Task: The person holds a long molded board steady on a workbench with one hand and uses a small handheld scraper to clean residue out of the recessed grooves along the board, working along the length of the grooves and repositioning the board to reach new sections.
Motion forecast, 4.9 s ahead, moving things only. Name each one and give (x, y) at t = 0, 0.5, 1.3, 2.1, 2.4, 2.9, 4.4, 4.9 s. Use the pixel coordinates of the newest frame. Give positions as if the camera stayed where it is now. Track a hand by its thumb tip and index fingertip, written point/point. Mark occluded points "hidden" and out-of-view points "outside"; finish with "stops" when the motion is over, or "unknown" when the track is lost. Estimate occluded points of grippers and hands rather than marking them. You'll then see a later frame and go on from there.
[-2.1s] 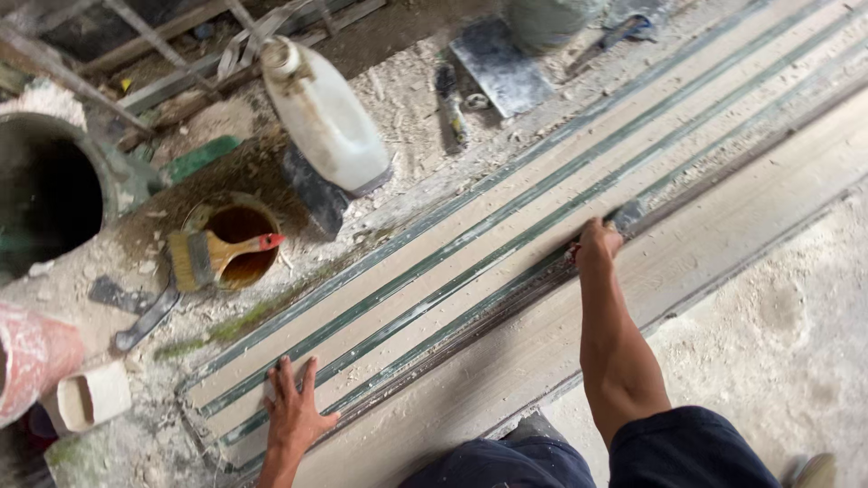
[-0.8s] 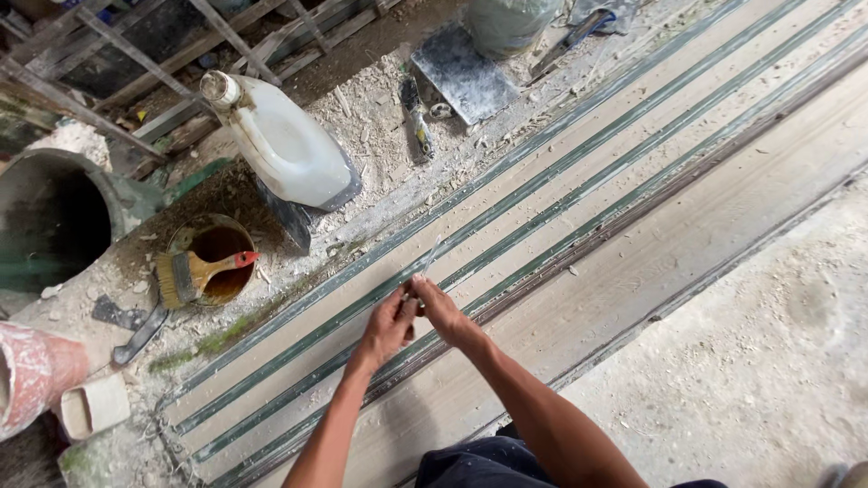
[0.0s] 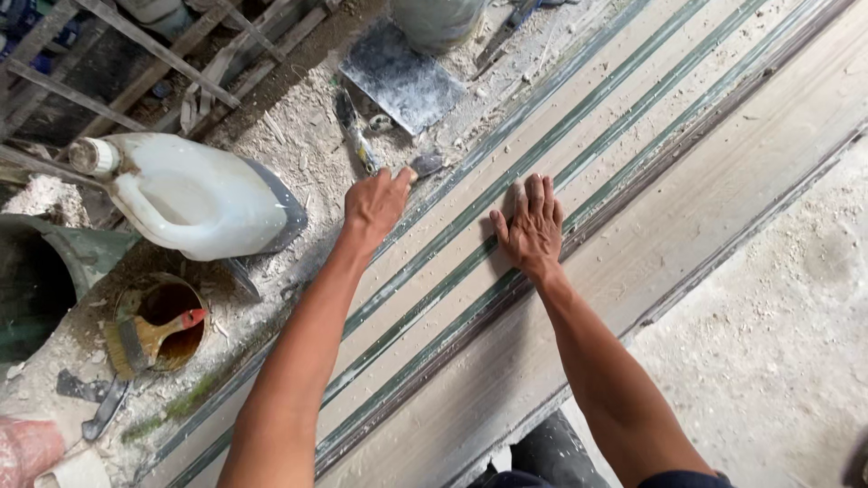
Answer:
small handheld scraper: (408, 174) (429, 167) (509, 80) outside (553, 46) outside outside outside
left hand: (406, 186)/(401, 174) (427, 182)/(429, 162) (501, 89)/(501, 84) outside (549, 64)/(553, 42) outside outside outside
right hand: (490, 206)/(519, 171) (478, 215)/(508, 177) (608, 104)/(644, 67) (674, 44)/outside outside outside outside outside

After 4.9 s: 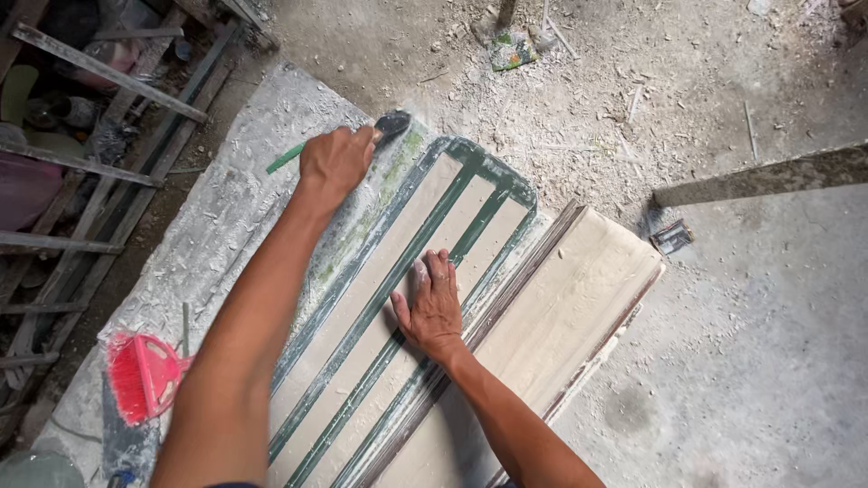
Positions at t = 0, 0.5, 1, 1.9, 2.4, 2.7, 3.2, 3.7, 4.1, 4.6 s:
small handheld scraper: (377, 133) (349, 176) (391, 161) (377, 324) (502, 383) (446, 386) (476, 306) (530, 240) (549, 251) (592, 153)
left hand: (379, 141)/(374, 129) (353, 177)/(342, 163) (393, 170)/(389, 151) (378, 363)/(365, 338) outside/(366, 472) outside/(346, 481) outside/(345, 481) (336, 465)/(282, 460) (346, 459)/(286, 458) (335, 448)/(288, 452)
right hand: (390, 289)/(418, 253) (387, 285)/(416, 250) (390, 288)/(420, 252) (406, 341)/(414, 314) (492, 380)/(495, 372) (435, 380)/(441, 362) (464, 294)/(466, 295) (507, 218)/(510, 228) (528, 248)/(547, 222) (553, 180)/(563, 153)

